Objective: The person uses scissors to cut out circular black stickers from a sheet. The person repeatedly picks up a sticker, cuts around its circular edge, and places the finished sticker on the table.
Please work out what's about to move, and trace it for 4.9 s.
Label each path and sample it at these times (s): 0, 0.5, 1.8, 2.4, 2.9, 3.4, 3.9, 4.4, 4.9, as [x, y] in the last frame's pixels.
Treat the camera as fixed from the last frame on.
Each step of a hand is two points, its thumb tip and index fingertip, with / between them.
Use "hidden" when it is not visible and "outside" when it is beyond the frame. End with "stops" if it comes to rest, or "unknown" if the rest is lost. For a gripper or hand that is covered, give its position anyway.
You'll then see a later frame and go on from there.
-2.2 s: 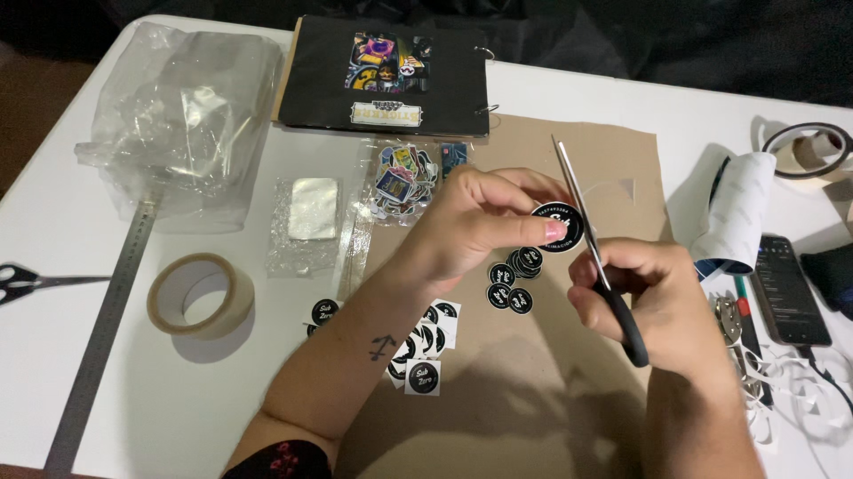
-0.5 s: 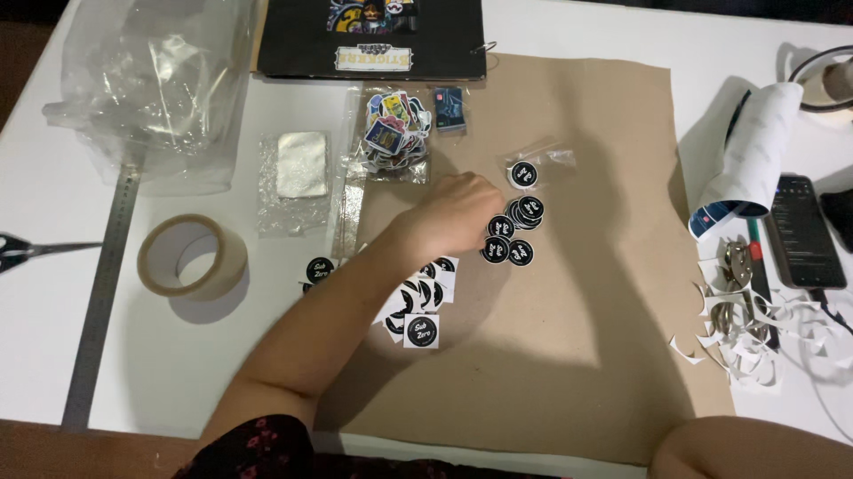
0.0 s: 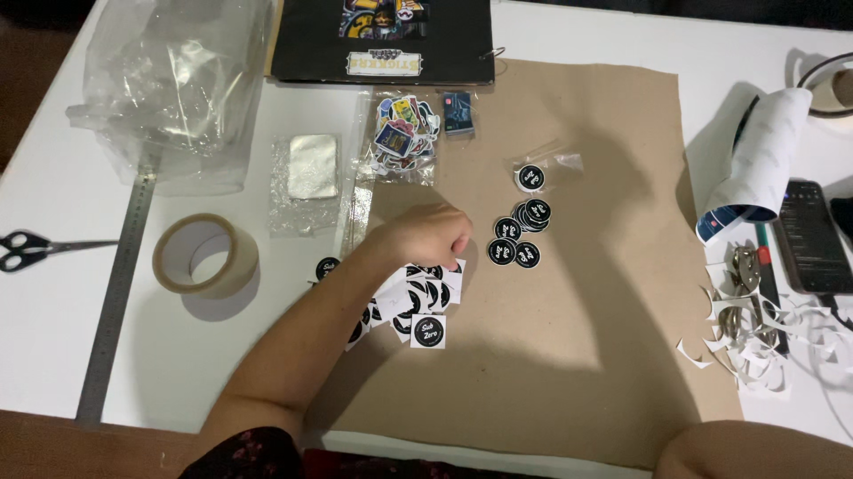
black-handled scissors: hidden hidden [509, 246] [570, 227] [556, 275] stops
black Sub Zero sticker with white edge: hidden [453, 267] [453, 253] [517, 228] [545, 212] [547, 231] [549, 236] [549, 235] [547, 229]
left hand: [446, 268]/[449, 258] [450, 291]/[455, 264] [456, 250]/[457, 244] [521, 231]/[514, 226] [544, 207]/[541, 217] [544, 229]/[537, 238] [546, 235]/[540, 246] [548, 235]/[540, 247] [549, 227]/[538, 234]

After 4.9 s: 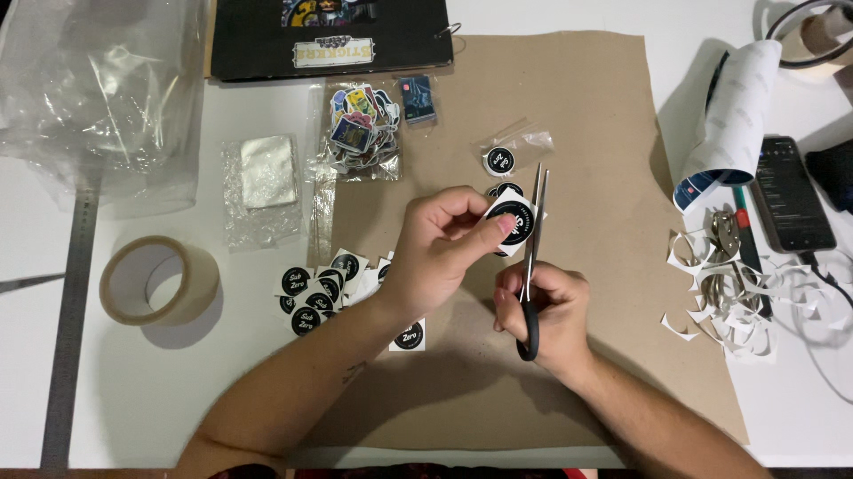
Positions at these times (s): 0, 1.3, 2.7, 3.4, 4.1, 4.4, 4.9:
left hand: [512, 221]/[502, 228] [533, 233]/[516, 248] [519, 235]/[515, 222] [508, 241]/[506, 229] [518, 233]/[514, 236] [514, 229]/[500, 246] [516, 232]/[505, 240]

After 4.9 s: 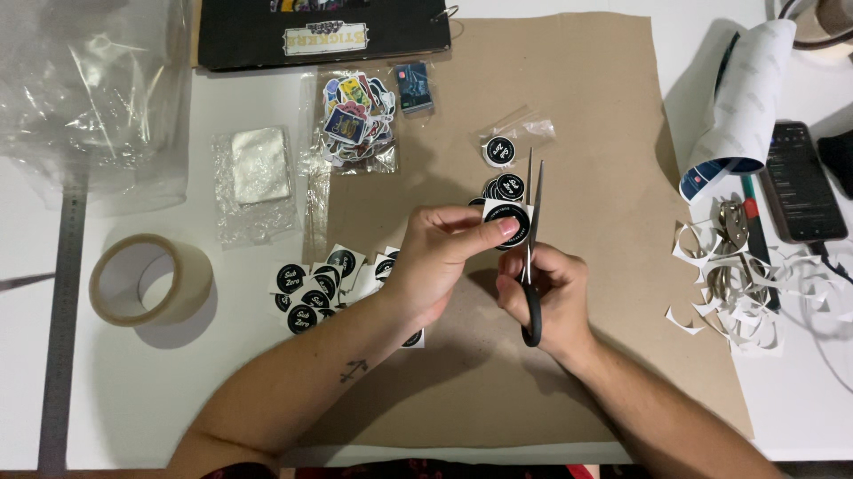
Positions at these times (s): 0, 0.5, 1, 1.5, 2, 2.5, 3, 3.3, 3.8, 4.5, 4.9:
black Sub Zero sticker with white edge: [507, 225] [502, 220] [503, 225] [500, 227] [487, 228] [504, 211] [501, 223] [501, 224] [498, 221] [493, 226] [492, 227]
left hand: [517, 227]/[505, 235] [514, 225]/[504, 224] [515, 235]/[508, 227] [508, 234]/[503, 224] [498, 239]/[491, 229] [525, 222]/[517, 225] [522, 223]/[511, 229] [526, 222]/[508, 236] [518, 228]/[505, 231] [507, 233]/[506, 219] [503, 236]/[503, 222]

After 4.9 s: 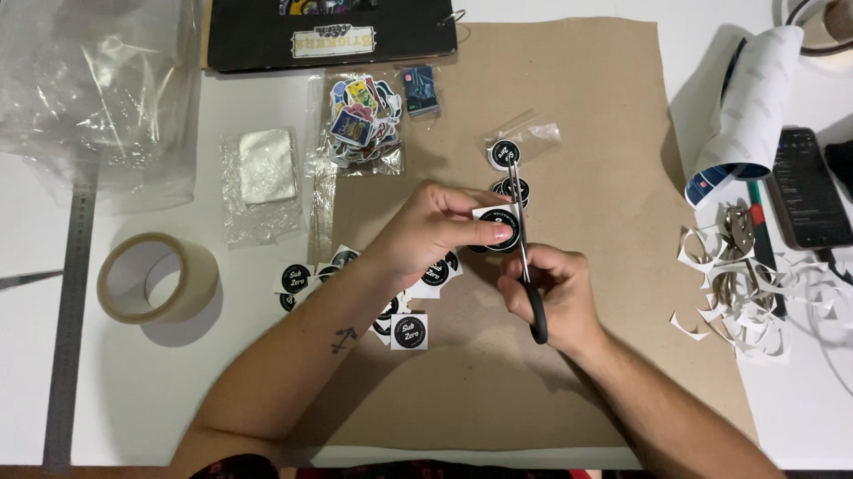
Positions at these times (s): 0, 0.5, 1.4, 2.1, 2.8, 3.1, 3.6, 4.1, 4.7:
left hand: [508, 237]/[508, 224] [511, 232]/[505, 229] [521, 222]/[512, 218] [512, 222]/[506, 218] [515, 231]/[511, 220] [505, 230]/[502, 220] [507, 242]/[494, 238] [499, 247]/[489, 241] [516, 223]/[513, 218]

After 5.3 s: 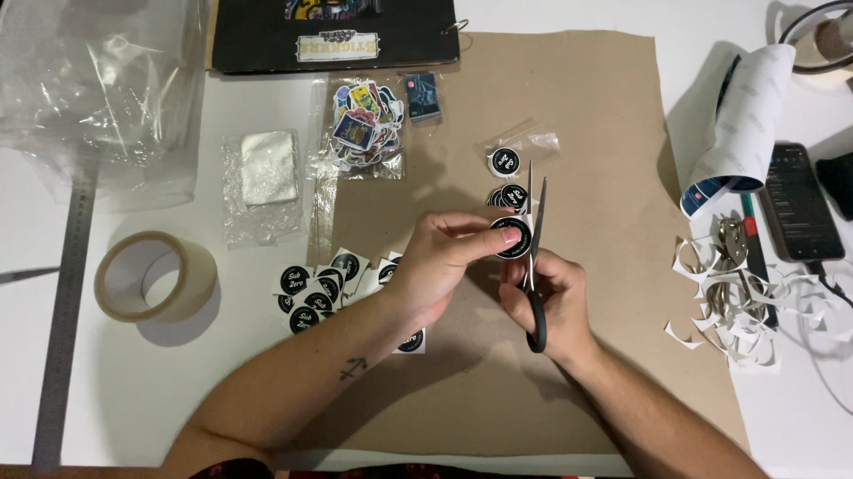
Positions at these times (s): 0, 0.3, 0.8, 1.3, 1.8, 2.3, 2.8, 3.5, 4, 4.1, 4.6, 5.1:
black Sub Zero sticker with white edge: [509, 237] [509, 236] [502, 235] [501, 240] [492, 242] [504, 229] stops
white paper offcut: hidden hidden [539, 204] [542, 209] [539, 212] [557, 214] [557, 212] [561, 218] [560, 220] [558, 217] [556, 215] [553, 210]
left hand: [517, 235]/[511, 225] [516, 236]/[510, 225] [510, 234]/[506, 224] [510, 243]/[503, 235] [502, 247]/[495, 238] [514, 232]/[513, 232] [519, 230]/[513, 230] [516, 230]/[510, 228] [515, 229]/[509, 221] [513, 232]/[506, 222] [505, 233]/[502, 225] [515, 233]/[511, 224]

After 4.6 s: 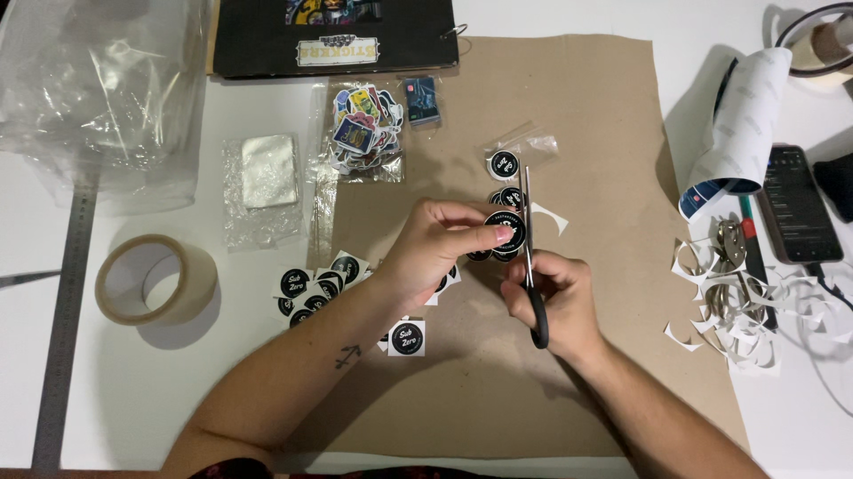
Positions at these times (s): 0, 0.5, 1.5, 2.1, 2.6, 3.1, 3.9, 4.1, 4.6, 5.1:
black-handled scissors: [529, 258] [534, 257] [628, 258] [838, 316] [823, 314] [542, 319] [589, 262] [582, 264] [582, 268] [598, 248]
black Sub Zero sticker with white edge: [504, 232] [509, 232] [534, 273] [485, 249] stops
black sticker on square white backing: hidden hidden hidden hidden [434, 275] [394, 268] [520, 291] [513, 291] [515, 293] [516, 270]
pile of square-backed stickers: [343, 294] [343, 294] [343, 294] [343, 294] [343, 294] [343, 294] [335, 315] [330, 313] [285, 298] [281, 302]
left hand: [504, 236]/[501, 228] [514, 236]/[510, 227] [540, 270]/[533, 261] [495, 247]/[478, 247] [436, 294]/[439, 256] [403, 282]/[408, 264] [441, 373]/[460, 316] [430, 350]/[441, 299] [360, 316]/[376, 278] [523, 301]/[522, 272]
right hand: [498, 286]/[509, 284] [499, 282]/[512, 283] [556, 276]/[581, 280] [782, 311]/[802, 321] [752, 314]/[785, 316] [510, 350]/[516, 338] [533, 290]/[555, 283] [526, 292]/[549, 285] [527, 293]/[549, 286] [527, 276]/[552, 270]

